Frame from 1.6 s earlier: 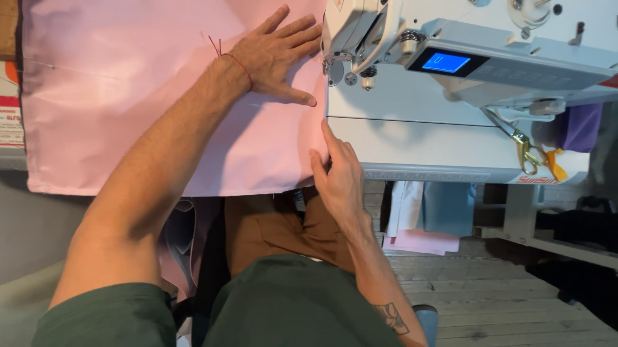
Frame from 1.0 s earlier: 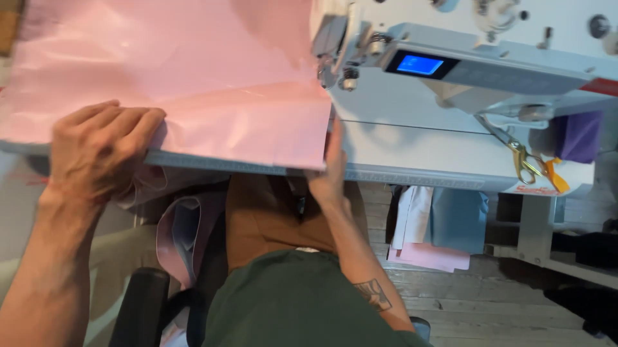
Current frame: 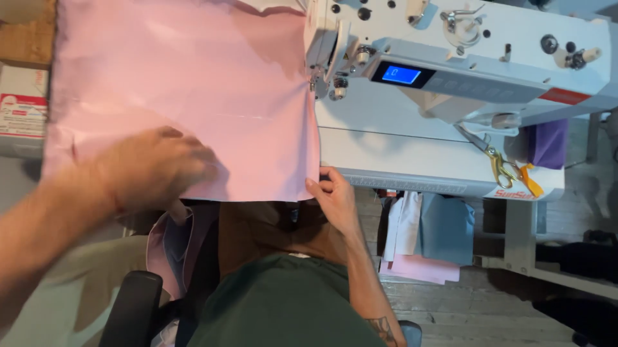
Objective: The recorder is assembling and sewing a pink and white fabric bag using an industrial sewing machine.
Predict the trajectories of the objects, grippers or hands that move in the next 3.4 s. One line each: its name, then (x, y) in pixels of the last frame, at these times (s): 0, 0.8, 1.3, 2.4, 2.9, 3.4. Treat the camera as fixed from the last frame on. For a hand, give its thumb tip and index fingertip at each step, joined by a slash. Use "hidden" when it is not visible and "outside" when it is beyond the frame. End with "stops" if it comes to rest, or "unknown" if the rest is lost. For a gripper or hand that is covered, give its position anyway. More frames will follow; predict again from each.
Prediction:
pink and white fabric bag: (183, 98) (177, 86) (176, 83) (173, 70) (170, 63) (171, 59)
left hand: (200, 183)/(206, 168) (295, 125)/(313, 62) (292, 122)/(312, 59) (291, 100)/(316, 41) (291, 91)/(309, 34) (292, 85)/(319, 24)
right hand: (308, 176)/(311, 170) (306, 158)/(311, 128) (304, 157)/(309, 127) (306, 141)/(309, 108) (306, 130)/(309, 98) (306, 121)/(310, 92)

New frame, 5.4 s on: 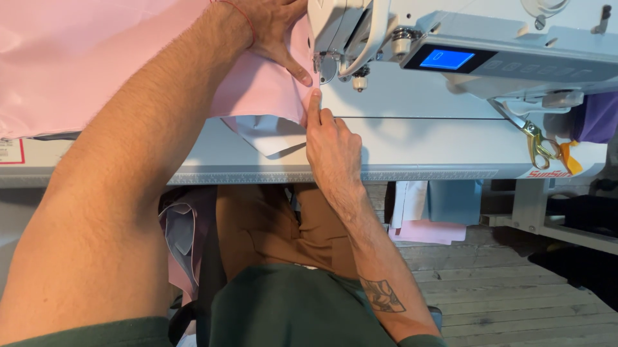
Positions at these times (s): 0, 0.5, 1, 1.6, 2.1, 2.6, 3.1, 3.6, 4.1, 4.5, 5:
pink and white fabric bag: (150, 34) (145, 25) (153, 19) (165, 18) (188, 22) (192, 73) (151, 81) (152, 88) (157, 92) (152, 94) (154, 74)
right hand: (317, 130)/(320, 91) (316, 115)/(320, 75) (312, 112)/(319, 88) (301, 140)/(324, 107) (314, 143)/(315, 118) (327, 149)/(317, 143) (327, 130)/(334, 118) (311, 129)/(326, 128) (318, 131)/(321, 127) (314, 139)/(312, 124) (314, 147)/(307, 131)

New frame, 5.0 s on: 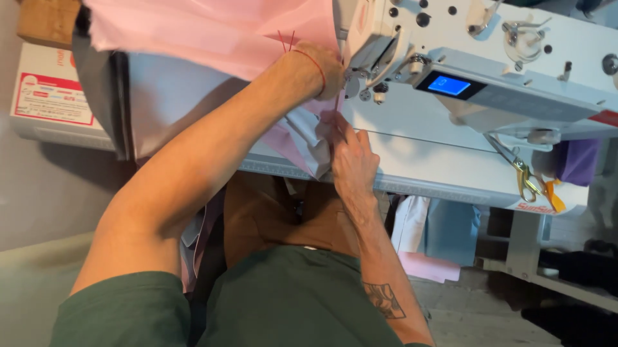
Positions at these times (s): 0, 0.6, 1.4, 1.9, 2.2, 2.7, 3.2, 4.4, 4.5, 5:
pink and white fabric bag: (208, 60) (216, 46) (217, 45) (215, 33) (218, 27) (225, 21) (265, 19) (244, 55) (253, 77) (225, 63)
left hand: (323, 92)/(332, 74) (316, 123)/(347, 63) (321, 122)/(352, 45) (320, 107)/(354, 31) (326, 98)/(353, 21) (328, 94)/(359, 19) (245, 66)/outside (302, 41)/(293, 23) (331, 71)/(326, 52) (322, 116)/(324, 105)
right hand: (333, 142)/(329, 127) (330, 149)/(334, 127) (335, 142)/(341, 114) (336, 129)/(341, 100) (338, 120)/(344, 91) (340, 116)/(346, 88) (337, 113)/(351, 100) (327, 153)/(333, 141) (326, 159)/(338, 141) (337, 154)/(344, 160)

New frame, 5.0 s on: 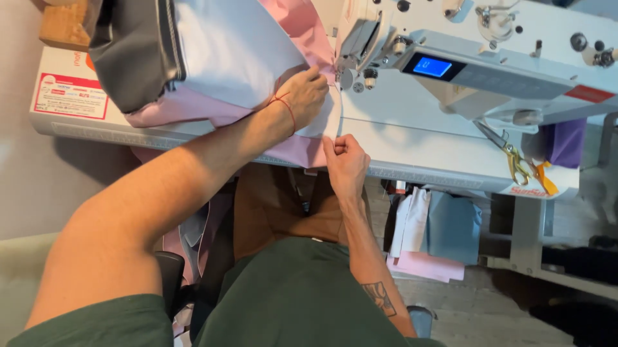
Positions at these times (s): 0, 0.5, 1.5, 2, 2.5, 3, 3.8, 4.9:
pink and white fabric bag: (217, 53) (216, 65) (210, 72) (206, 68) (209, 64) (212, 45) (215, 28) (229, 13)
left hand: (312, 104)/(313, 94) (314, 103)/(326, 89) (313, 101)/(323, 87) (314, 100)/(322, 85) (313, 95)/(323, 82) (318, 93)/(327, 71) (319, 86)/(337, 39) (260, 82)/(266, 71)
right hand: (325, 137)/(333, 144) (326, 145)/(331, 148) (321, 160)/(321, 147) (321, 160)/(323, 146) (325, 157)/(325, 141) (326, 147)/(328, 131) (328, 122)/(327, 101) (326, 121)/(350, 89)

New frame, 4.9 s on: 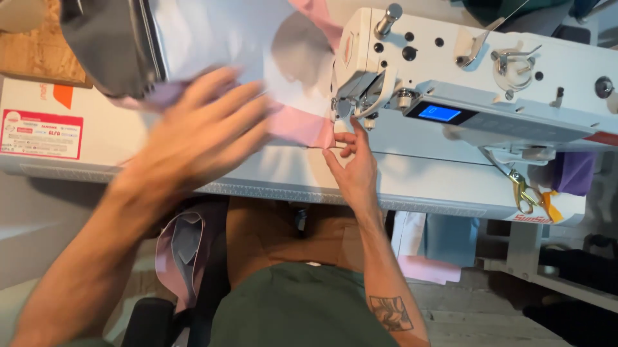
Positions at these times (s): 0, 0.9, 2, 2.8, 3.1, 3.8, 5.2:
pink and white fabric bag: (212, 39) (231, 18) (216, 166) (167, 163) (180, 166) (189, 151) (184, 147)
left hand: (252, 127)/(258, 116) (188, 38)/(176, 11) (295, 147)/(327, 111) (312, 136)/(312, 131) (301, 152)/(305, 145) (302, 144)/(317, 127) (302, 126)/(312, 111)
right hand: (325, 150)/(350, 115) (331, 138)/(349, 120) (324, 168)/(333, 144) (314, 174)/(318, 148) (311, 181)/(321, 146) (312, 176)/(320, 149) (318, 168)/(323, 137)

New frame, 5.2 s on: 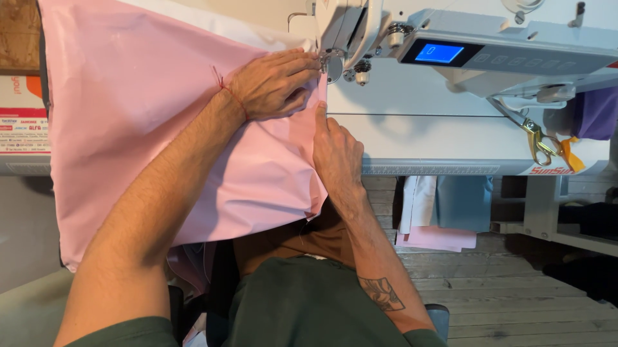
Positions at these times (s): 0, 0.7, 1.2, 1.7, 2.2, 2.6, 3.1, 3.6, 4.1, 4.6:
pink and white fabric bag: (179, 120) (175, 116) (174, 115) (174, 106) (186, 135) (200, 156) (215, 196) (216, 171) (205, 155) (212, 157)
left hand: (304, 90)/(313, 73) (305, 86)/(316, 65) (303, 79)/(317, 59) (306, 77)/(309, 57) (93, 179)/(20, 137) (76, 214)/(59, 239) (109, 254)/(73, 270) (363, 175)/(365, 140) (325, 198)/(336, 156) (348, 167)/(351, 136)
right hand: (323, 137)/(326, 103) (325, 129)/(326, 96) (324, 122)/(325, 88) (321, 119)/(325, 81) (307, 225)/(303, 201) (304, 233)/(307, 218) (342, 253)/(324, 255) (324, 232)/(322, 243) (312, 228)/(310, 229) (323, 186)/(319, 198)

